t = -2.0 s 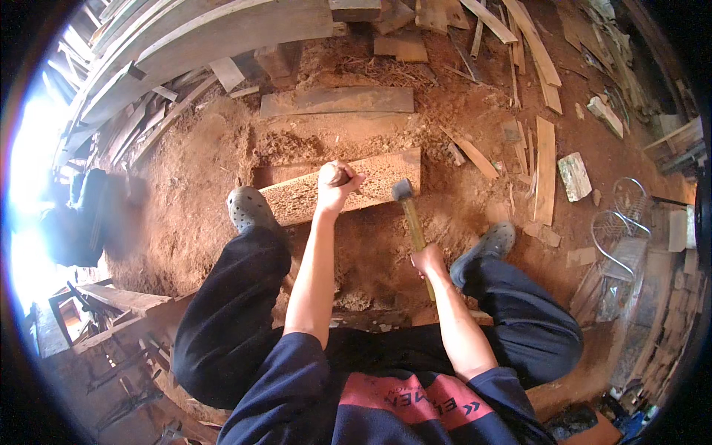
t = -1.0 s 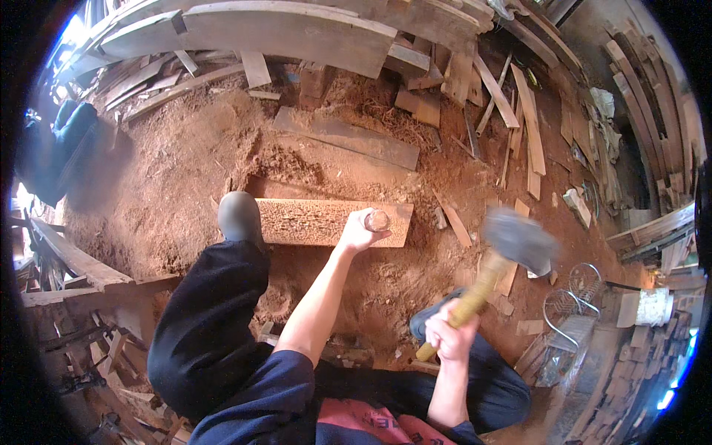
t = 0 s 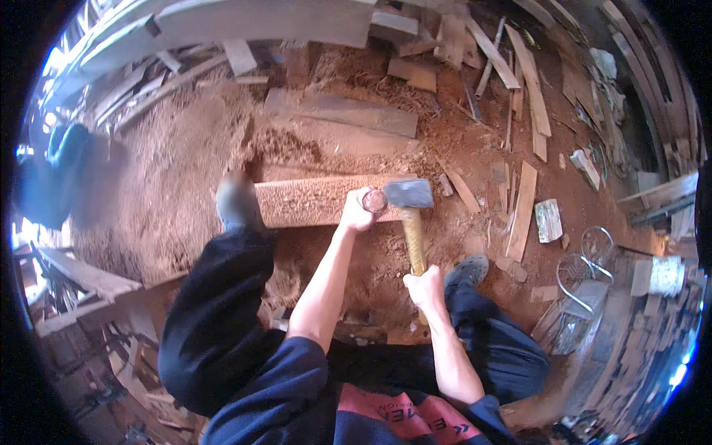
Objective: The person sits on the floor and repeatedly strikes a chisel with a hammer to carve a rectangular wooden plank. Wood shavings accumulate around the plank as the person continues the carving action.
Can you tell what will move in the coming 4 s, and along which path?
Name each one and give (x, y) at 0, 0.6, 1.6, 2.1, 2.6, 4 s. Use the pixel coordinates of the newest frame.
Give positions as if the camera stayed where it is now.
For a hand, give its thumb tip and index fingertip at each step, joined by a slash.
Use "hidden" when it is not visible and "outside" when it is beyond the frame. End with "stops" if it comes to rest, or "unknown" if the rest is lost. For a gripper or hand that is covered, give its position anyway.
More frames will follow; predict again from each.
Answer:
hammer with yellow handle: (414, 231) (399, 246) (397, 250) (564, 264) (540, 247) (405, 245)
wooden-handled chisel: (372, 201) (319, 183) (366, 194) (365, 195) (370, 197) (371, 161)
left hand: (377, 208)/(370, 204) (342, 188)/(332, 180) (384, 202)/(374, 195) (378, 202)/(372, 196) (380, 201)/(375, 198) (381, 163)/(373, 160)
right hand: (410, 275)/(416, 277) (405, 282)/(408, 282) (390, 287)/(395, 287) (469, 268)/(488, 271) (465, 267)/(481, 271) (401, 280)/(402, 287)

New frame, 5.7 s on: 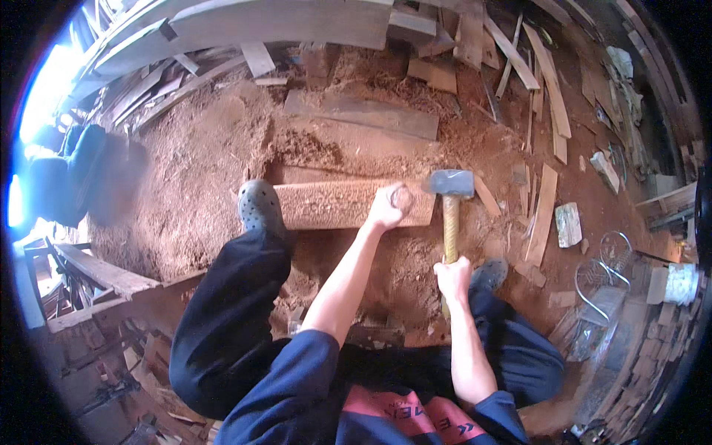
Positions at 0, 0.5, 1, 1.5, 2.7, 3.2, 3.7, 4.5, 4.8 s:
hammer with yellow handle: (451, 222) (438, 247) (434, 245) (434, 246) (447, 241) (491, 255) (506, 266) (427, 255) (427, 257)
wooden-handled chisel: (398, 199) (396, 172) (388, 173) (372, 144) (407, 184) (415, 191) (411, 192) (405, 192) (376, 160)
left hand: (416, 204)/(413, 200) (411, 191)/(405, 185) (407, 184)/(402, 182) (393, 152)/(383, 149) (416, 193)/(409, 186) (423, 193)/(418, 188) (416, 197)/(413, 193) (409, 198)/(408, 192) (403, 166)/(394, 161)
right hand: (442, 267)/(449, 267) (434, 284)/(435, 288) (431, 280)/(435, 282) (429, 279)/(432, 281) (430, 278)/(436, 278) (454, 265)/(464, 267) (451, 266)/(459, 269) (422, 288)/(423, 292) (423, 289)/(422, 296)

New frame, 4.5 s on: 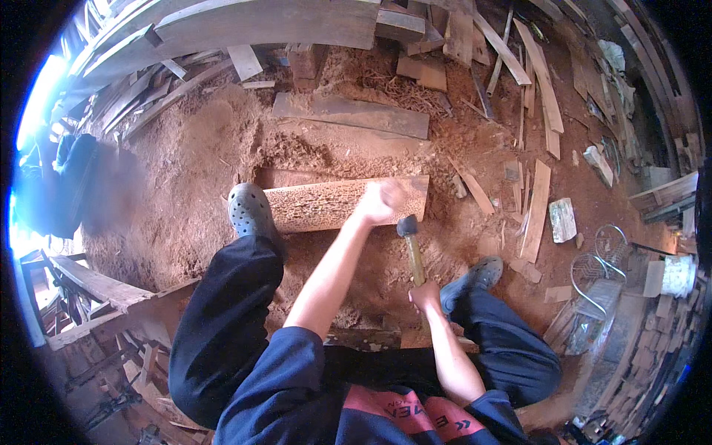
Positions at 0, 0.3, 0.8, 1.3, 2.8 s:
hammer with yellow handle: (415, 257) (415, 259) (412, 256) (414, 255) (435, 234)
wooden-handled chisel: (388, 196) (356, 166) (363, 191) (373, 195) (388, 203)
left hand: (393, 202)/(391, 196) (385, 170)/(375, 166) (385, 202)/(375, 196) (389, 206)/(382, 199) (395, 211)/(393, 205)
right hand: (412, 291)/(413, 295) (413, 292)/(412, 299) (409, 294)/(412, 296) (410, 292)/(415, 291) (418, 277)/(423, 279)

